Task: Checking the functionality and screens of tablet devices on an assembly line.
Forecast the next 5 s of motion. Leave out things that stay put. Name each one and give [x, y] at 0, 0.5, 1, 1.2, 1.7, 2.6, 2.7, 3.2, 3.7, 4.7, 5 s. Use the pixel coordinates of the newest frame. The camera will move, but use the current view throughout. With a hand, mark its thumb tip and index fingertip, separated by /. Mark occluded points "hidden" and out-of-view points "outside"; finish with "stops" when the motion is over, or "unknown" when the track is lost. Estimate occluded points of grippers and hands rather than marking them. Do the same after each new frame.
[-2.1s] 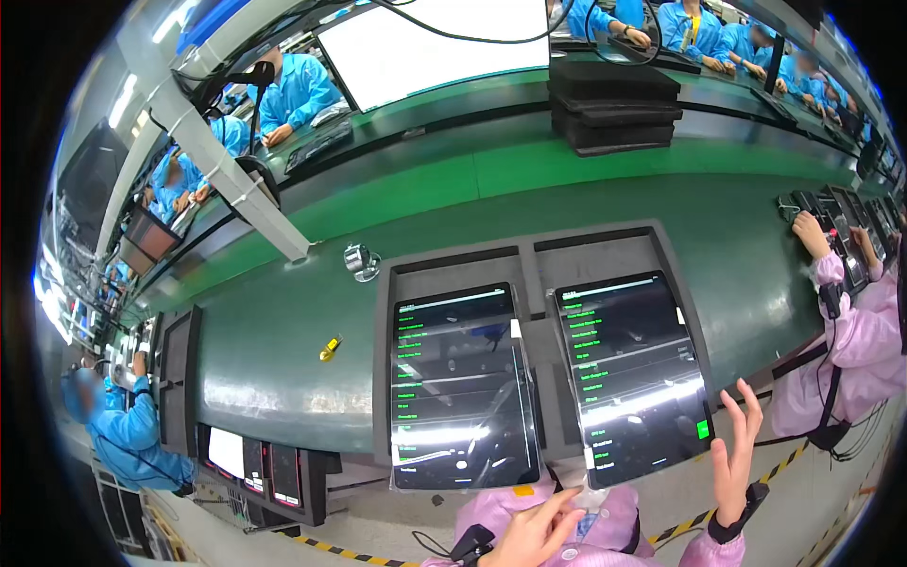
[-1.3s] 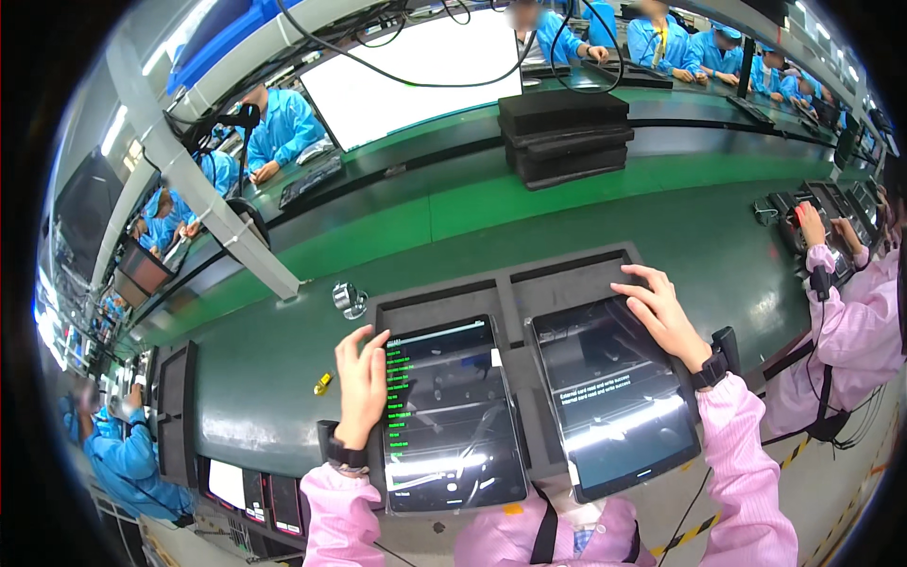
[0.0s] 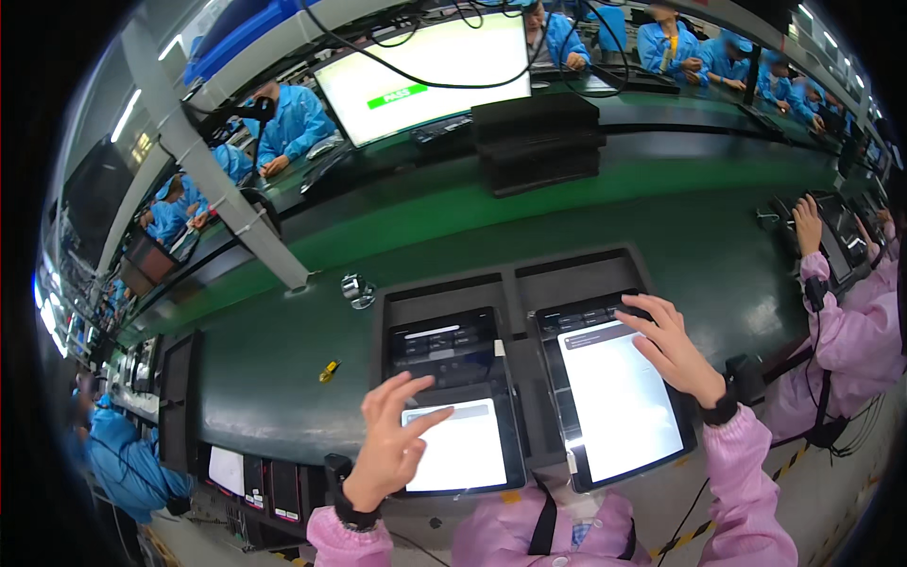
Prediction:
left hand: [429, 438]/[449, 413] [459, 507]/[477, 476] [476, 505]/[490, 477] [457, 497]/[470, 468] [427, 426]/[433, 399] [463, 421]/[477, 395] [462, 422]/[474, 394] [508, 479]/[513, 431] [591, 512]/[600, 468] [497, 495]/[501, 458] [502, 499]/[504, 459]
right hand: [641, 344]/[626, 326] [701, 390]/[682, 380] [680, 450]/[681, 383] [678, 451]/[679, 385] [687, 409]/[683, 380] [666, 400]/[662, 392] [669, 399]/[666, 390] [705, 402]/[703, 389] [672, 464]/[658, 472] [508, 496]/[495, 509] [522, 527]/[511, 547]

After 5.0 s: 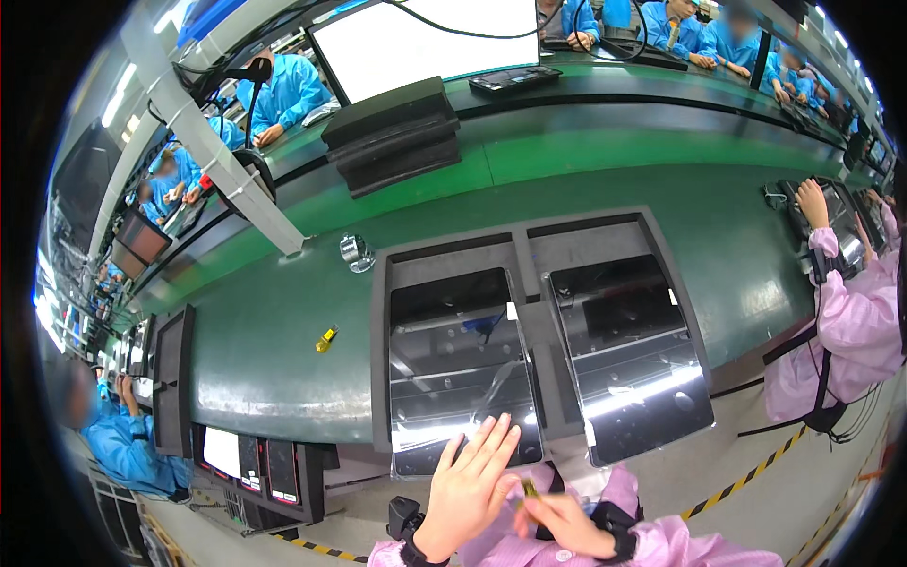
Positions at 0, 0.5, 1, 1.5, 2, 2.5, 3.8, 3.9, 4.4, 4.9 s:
black tablet: [461, 370] [458, 360] [464, 300] [465, 295] [477, 274] [469, 273] [471, 198] [473, 183] [461, 155] [440, 154]
black tablet: [629, 357] [628, 354] [626, 325] [631, 316] [631, 255] [613, 228] [603, 175] [601, 163] [568, 125] [525, 128]
black foam tray: [536, 327] [536, 327] [536, 327] [536, 327] [572, 250] [560, 241] [552, 174] [549, 160] [521, 128] [464, 131]
yellow test dongle: hidden [687, 408] [685, 374] [732, 359] [727, 367] hidden hidden hidden hidden hidden
yellow test dongle: [529, 489] [701, 407] [697, 367] [742, 355] [736, 363] hidden [679, 199] [678, 199] [647, 203] [649, 198]
left hand: [515, 475]/[516, 431] [520, 449]/[516, 413] [515, 383]/[515, 349] [616, 423]/[649, 389] [620, 348]/[630, 303] [608, 316]/[592, 276] [567, 261]/[572, 235] [563, 239]/[568, 214] [546, 183]/[544, 162] [379, 263]/[358, 222]
right hand: [533, 504]/[521, 525] [683, 415]/[668, 419] [679, 381]/[666, 397] [724, 367]/[705, 389] [719, 373]/[695, 392] [681, 220]/[668, 245] [670, 205]/[656, 223] [666, 204]/[649, 217] [642, 215]/[632, 223] [646, 208]/[635, 218]

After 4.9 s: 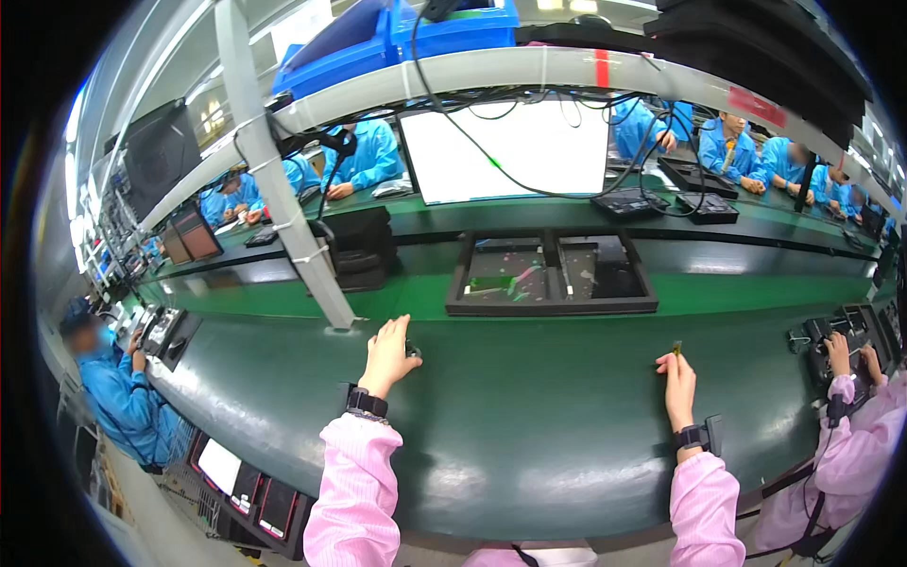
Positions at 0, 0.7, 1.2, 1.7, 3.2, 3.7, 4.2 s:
metal tally counter: [410, 352] [407, 351] [404, 351] [393, 348] [380, 364] [379, 357] [368, 340]
left hand: [420, 360]/[409, 318] [426, 368]/[412, 337] [425, 366]/[405, 340] [420, 363]/[395, 340] [390, 375]/[373, 353] [390, 378]/[368, 362] [382, 359]/[359, 355]

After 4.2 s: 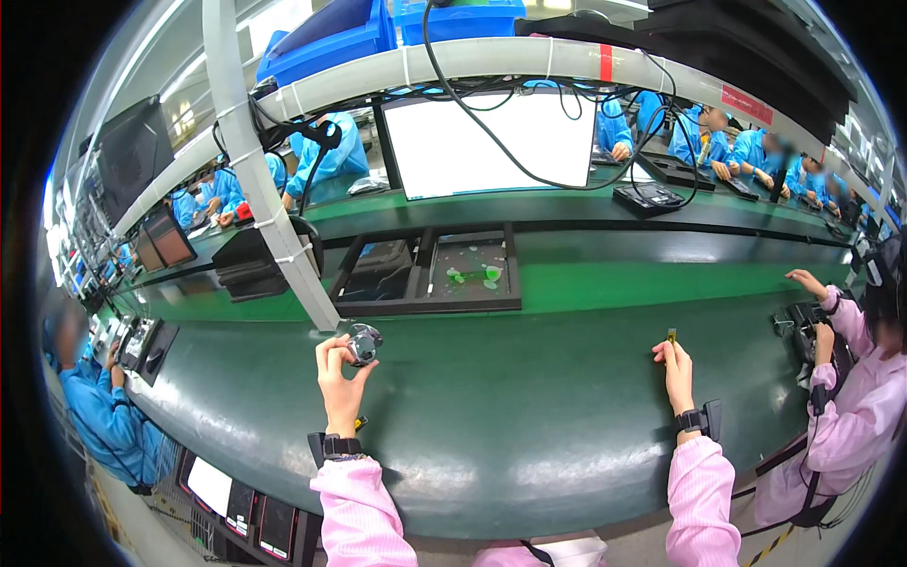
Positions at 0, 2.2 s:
metal tally counter: [363, 343] [386, 364]
left hand: [374, 362]/[351, 359] [394, 375]/[373, 334]

